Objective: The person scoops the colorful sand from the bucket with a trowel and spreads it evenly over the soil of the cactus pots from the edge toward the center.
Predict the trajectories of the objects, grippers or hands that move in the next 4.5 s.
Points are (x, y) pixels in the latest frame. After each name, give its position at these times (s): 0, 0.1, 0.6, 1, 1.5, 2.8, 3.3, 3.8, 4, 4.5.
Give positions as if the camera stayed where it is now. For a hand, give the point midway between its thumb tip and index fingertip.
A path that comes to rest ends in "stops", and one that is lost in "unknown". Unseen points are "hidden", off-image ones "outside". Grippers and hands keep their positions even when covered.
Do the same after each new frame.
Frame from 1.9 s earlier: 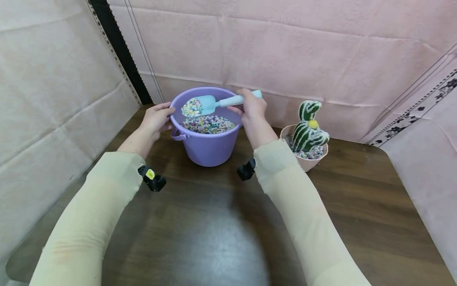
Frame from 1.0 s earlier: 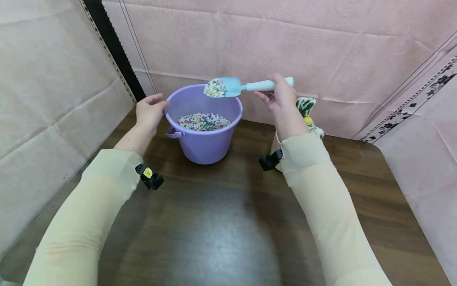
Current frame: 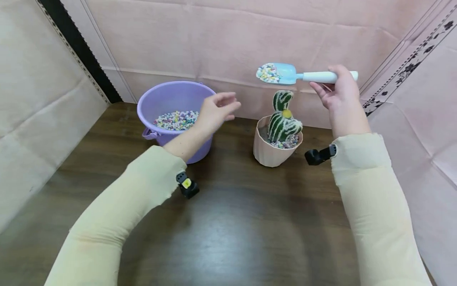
light blue trowel: (301, 76) (307, 78) (324, 86) (337, 96) (346, 111) (332, 125) (328, 124) (324, 119) (323, 117) (326, 112)
left hand: (236, 99) (244, 107) (260, 131) (260, 133) (254, 128) (251, 126) stops
right hand: (331, 68) (336, 70) (353, 79) (366, 91) (371, 106) (355, 116) (353, 112) (349, 104) (347, 101) (350, 95)

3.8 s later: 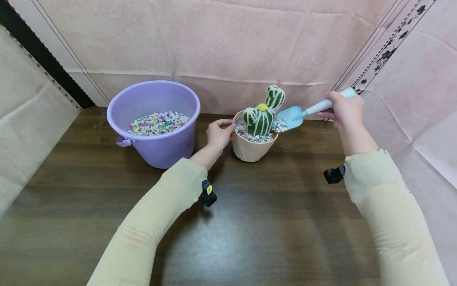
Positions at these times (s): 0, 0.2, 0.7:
right hand: (330, 96) (328, 92) (330, 86)

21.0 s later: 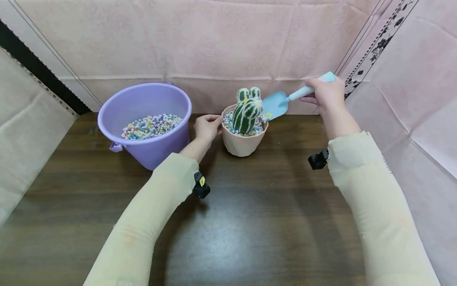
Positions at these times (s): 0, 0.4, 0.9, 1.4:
light blue trowel: (290, 98) (286, 96) (295, 94) (304, 90)
left hand: (221, 117) (221, 117) (219, 108) (227, 100)
right hand: (307, 80) (301, 77) (316, 74) (326, 72)

